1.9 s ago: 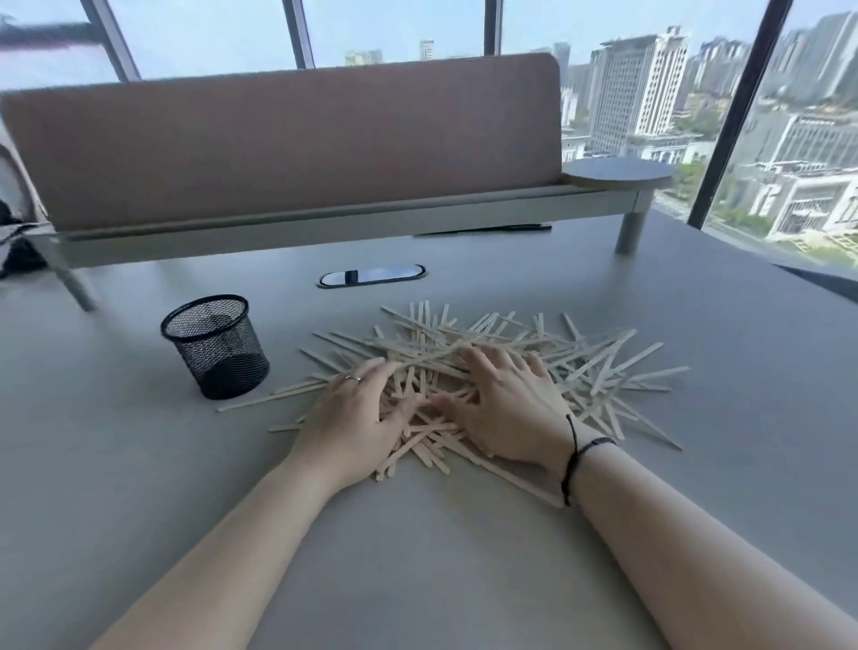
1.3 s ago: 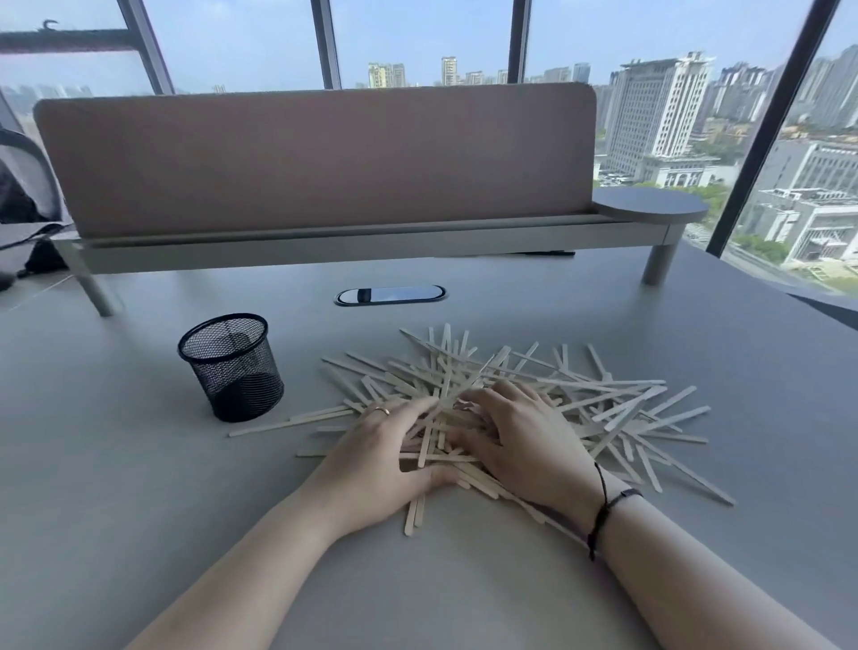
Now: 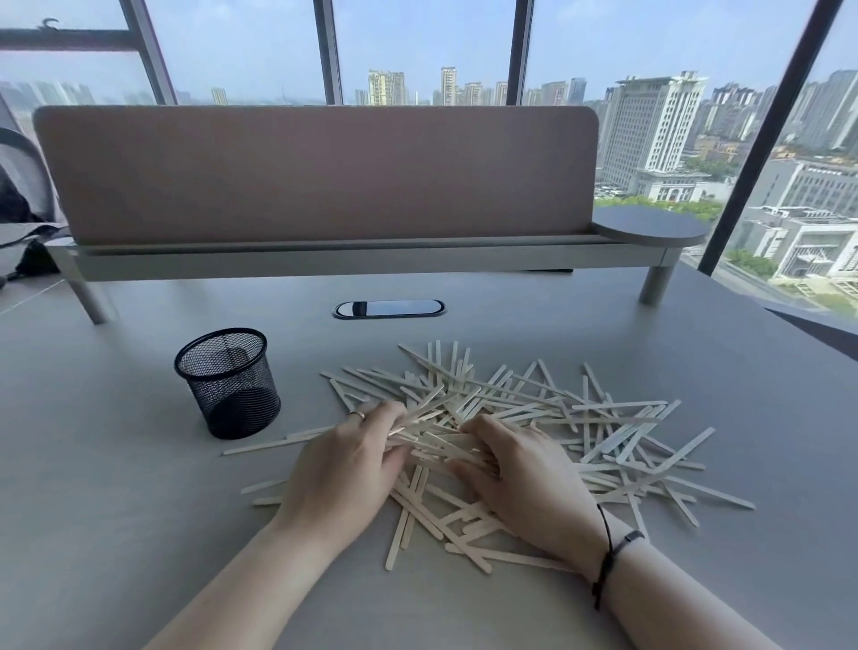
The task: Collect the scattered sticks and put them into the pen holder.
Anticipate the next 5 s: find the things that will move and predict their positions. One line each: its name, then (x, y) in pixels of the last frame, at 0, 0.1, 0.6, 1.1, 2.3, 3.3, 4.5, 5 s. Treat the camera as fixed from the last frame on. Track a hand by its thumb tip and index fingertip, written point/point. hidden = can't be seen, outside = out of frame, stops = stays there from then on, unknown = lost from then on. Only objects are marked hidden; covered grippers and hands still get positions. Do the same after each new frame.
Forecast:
bundle of wooden sticks: (389, 432) (379, 430) (350, 426) (306, 397) (311, 417) (313, 423) (274, 431) (68, 281)
bundle of wooden sticks: (466, 449) (466, 449) (469, 456) (467, 467) (442, 316) (449, 401) (444, 414) (443, 414)
left hand: (400, 452)/(405, 419) (384, 447)/(391, 417) (394, 421)/(349, 439) (352, 380)/(310, 437) (379, 388)/(339, 448) (373, 390)/(334, 446) (357, 388)/(329, 457) (172, 223)/(158, 276)
right hand: (448, 463)/(459, 434) (452, 462)/(471, 446) (446, 466)/(508, 468) (454, 475)/(508, 474) (403, 289)/(423, 362) (397, 394)/(417, 398) (388, 396)/(436, 451) (387, 399)/(438, 450)

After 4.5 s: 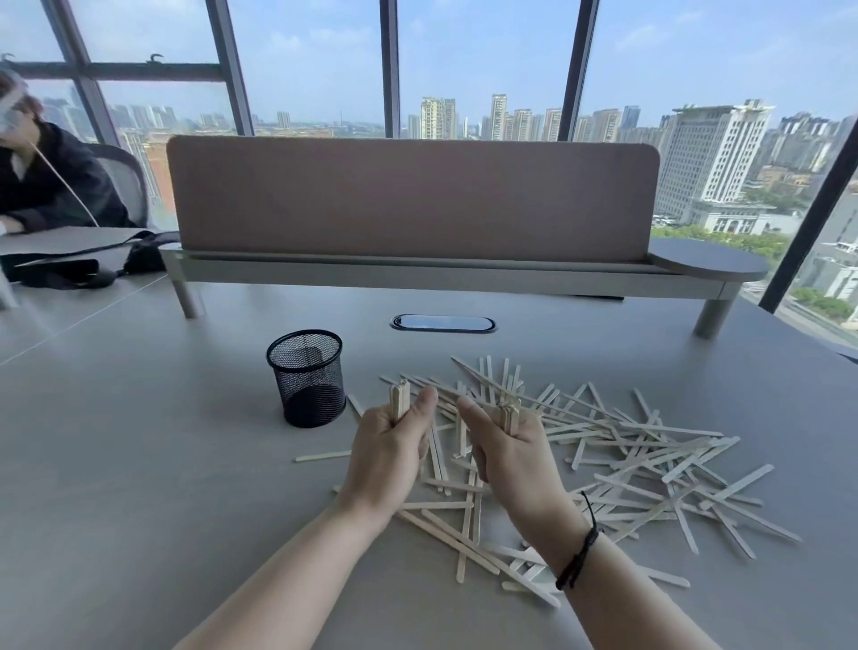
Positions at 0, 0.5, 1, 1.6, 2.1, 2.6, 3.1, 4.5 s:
bundle of wooden sticks: (399, 406) (274, 286) (314, 369) (342, 381) stops
bundle of wooden sticks: (508, 420) (507, 420) (505, 423) (489, 412) (325, 309) (320, 337) (315, 358) (357, 366)
black mesh pen holder: (308, 379) (308, 379) (308, 379) (315, 382) (327, 390) (328, 393) (323, 392) (343, 396)
left hand: (432, 388)/(404, 447) (284, 237)/(272, 280) (331, 284)/(321, 318) (308, 354)/(300, 344) (299, 365)/(310, 346) (310, 366)/(301, 332) (329, 364)/(296, 317) (377, 393)/(345, 335)
right hand: (459, 398)/(497, 453) (455, 402)/(499, 453) (449, 402)/(496, 451) (445, 398)/(485, 444) (301, 245)/(313, 285) (297, 297)/(300, 314) (272, 305)/(288, 320) (478, 372)/(478, 346)

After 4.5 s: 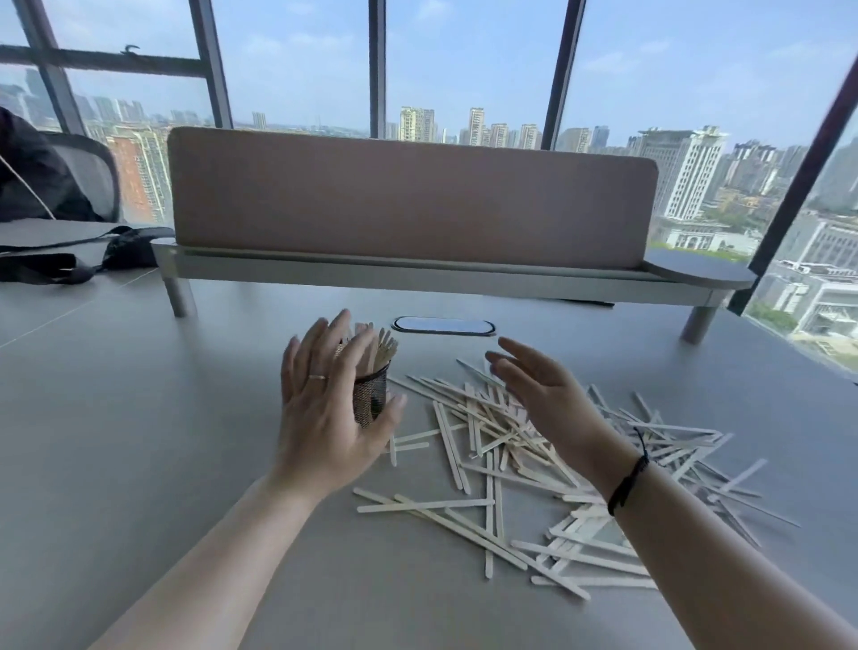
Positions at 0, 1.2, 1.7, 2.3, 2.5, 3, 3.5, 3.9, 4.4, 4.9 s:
bundle of wooden sticks: hidden hidden hidden hidden hidden hidden (469, 437) (473, 437) (461, 444) (447, 419)
left hand: (400, 390)/(366, 331) (538, 486)/(515, 418) (587, 582)/(547, 440) (521, 520)/(480, 408) (517, 507)/(484, 418) (466, 465)/(487, 409) (448, 451)/(462, 414) (471, 446)/(462, 426) (492, 482)/(462, 422) (469, 408)/(439, 435)
right hand: (495, 369)/(492, 344) (516, 434)/(539, 419) (581, 424)/(594, 413) (519, 470)/(526, 443) (517, 495)/(521, 437) (526, 481)/(535, 426) (524, 470)/(539, 423) (529, 470)/(544, 422) (536, 472)/(547, 415) (525, 476)/(539, 432)

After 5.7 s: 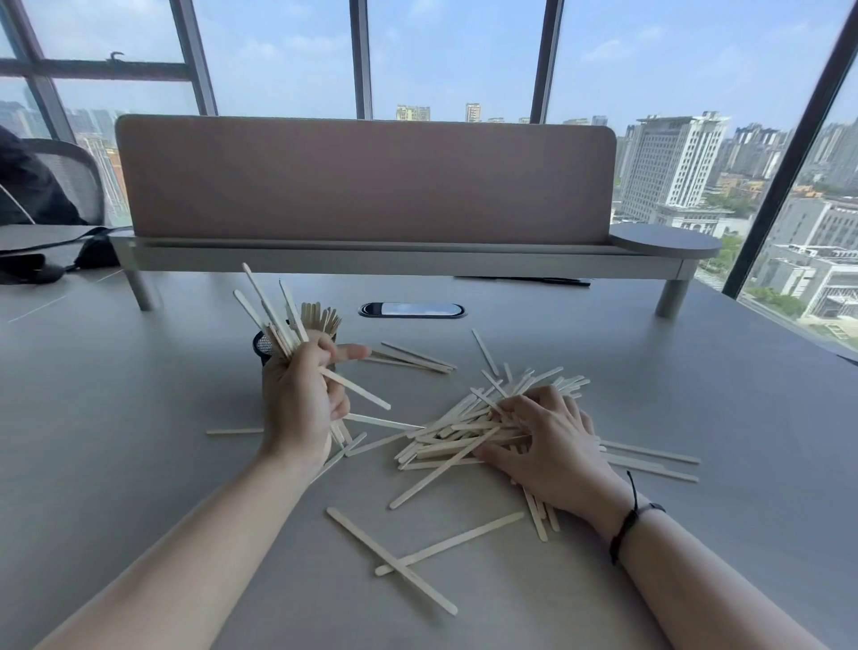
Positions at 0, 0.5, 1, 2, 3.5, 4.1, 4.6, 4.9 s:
bundle of wooden sticks: (306, 369) (327, 374) (349, 384) (332, 380) (352, 403) (354, 413) (353, 413) (346, 417)
bundle of wooden sticks: hidden hidden (472, 424) (498, 417) (508, 359) (512, 403) (517, 420) (512, 415)
left hand: (324, 362)/(326, 359) (342, 331)/(360, 375) (378, 347)/(355, 400) (354, 343)/(342, 396) (386, 367)/(355, 425) (393, 372)/(365, 428) (390, 372)/(369, 423) (378, 361)/(335, 412)
right hand: (474, 447)/(492, 402) (448, 480)/(464, 389) (429, 473)/(444, 412) (434, 385)/(456, 392) (469, 304)/(508, 352) (456, 358)/(505, 393) (462, 363)/(513, 396) (469, 348)/(509, 412)

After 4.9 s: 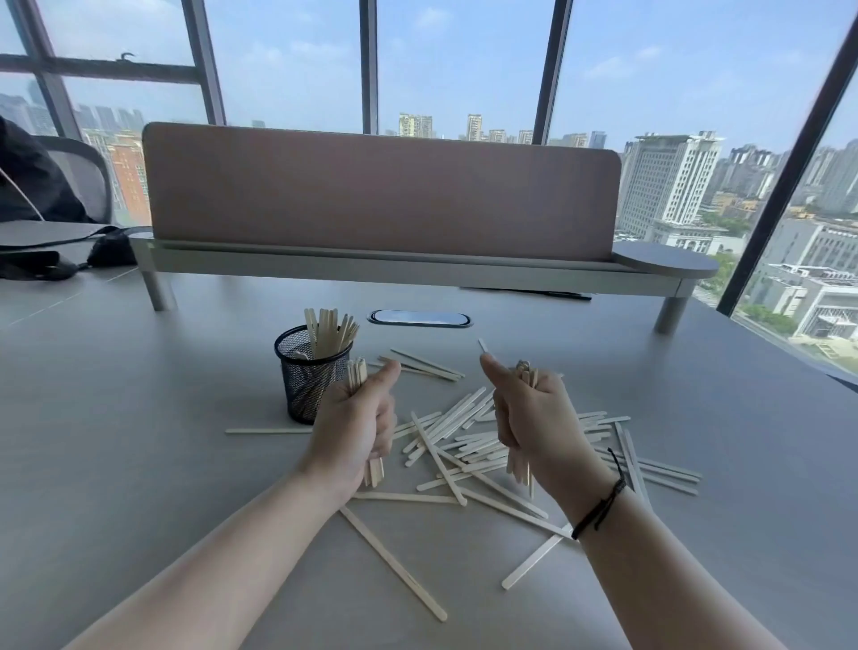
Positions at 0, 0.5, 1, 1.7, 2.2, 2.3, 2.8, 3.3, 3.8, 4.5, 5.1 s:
bundle of wooden sticks: (365, 420) (259, 269) (301, 335) (307, 365) stops
bundle of wooden sticks: (523, 422) (417, 329) (325, 302) (323, 326) (337, 348) stops
bundle of wooden sticks: (469, 440) (469, 440) (469, 440) (469, 440) (469, 440) (469, 440) (508, 436) (508, 439) (517, 436) (502, 431) (505, 433)
left hand: (398, 367)/(357, 415) (252, 198)/(245, 263) (309, 286)/(307, 310) (318, 328)/(282, 286) (336, 336)/(283, 280) (351, 339)/(318, 292) (429, 557)/(426, 437) (476, 469)/(451, 413) (539, 542)/(511, 426) (469, 475)/(434, 394) (497, 524)/(467, 395)
right hand: (484, 358)/(520, 420) (406, 240)/(427, 303) (348, 196)/(351, 267) (335, 261)/(321, 260) (360, 296)/(359, 293) (381, 340)/(386, 331) (551, 442)/(560, 412) (515, 445)/(524, 414) (518, 433)/(521, 416) (552, 414)/(579, 402) (464, 429)/(467, 397)

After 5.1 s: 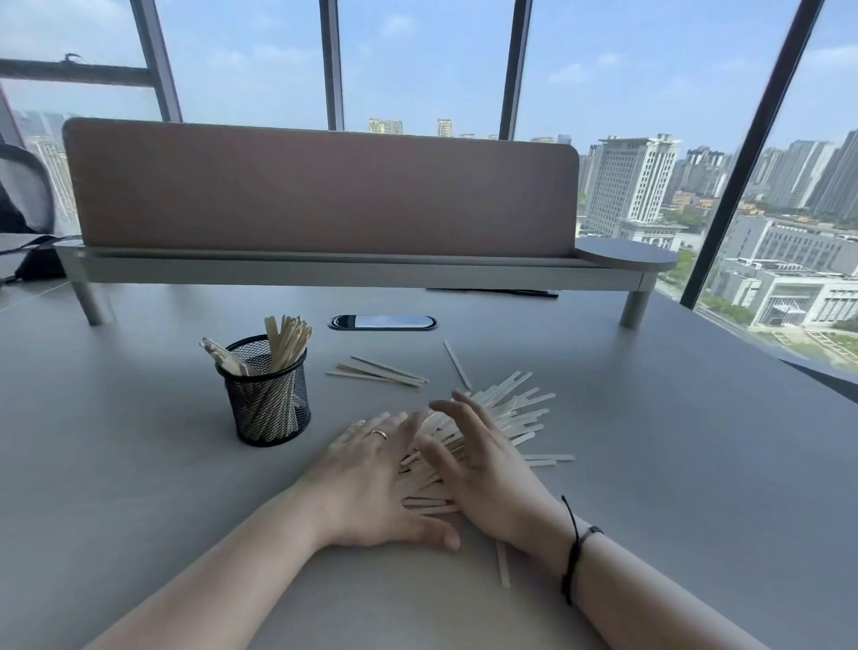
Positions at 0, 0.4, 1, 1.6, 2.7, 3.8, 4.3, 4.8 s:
bundle of wooden sticks: (463, 442) (435, 436) (418, 429) (463, 440) (484, 462) (483, 464) (489, 465) (493, 465)
left hand: (458, 543)/(427, 402) (449, 506)/(427, 400) (444, 488)/(416, 393) (444, 481)/(427, 410) (452, 470)/(420, 443) (451, 462)/(432, 441) (425, 468)/(434, 451) (413, 447)/(413, 454)
right hand: (422, 440)/(426, 404) (407, 371)/(435, 358) (420, 406)/(391, 397) (485, 433)/(485, 406) (446, 429)/(502, 448) (457, 420)/(502, 438) (459, 416)/(507, 437) (464, 407)/(516, 434)

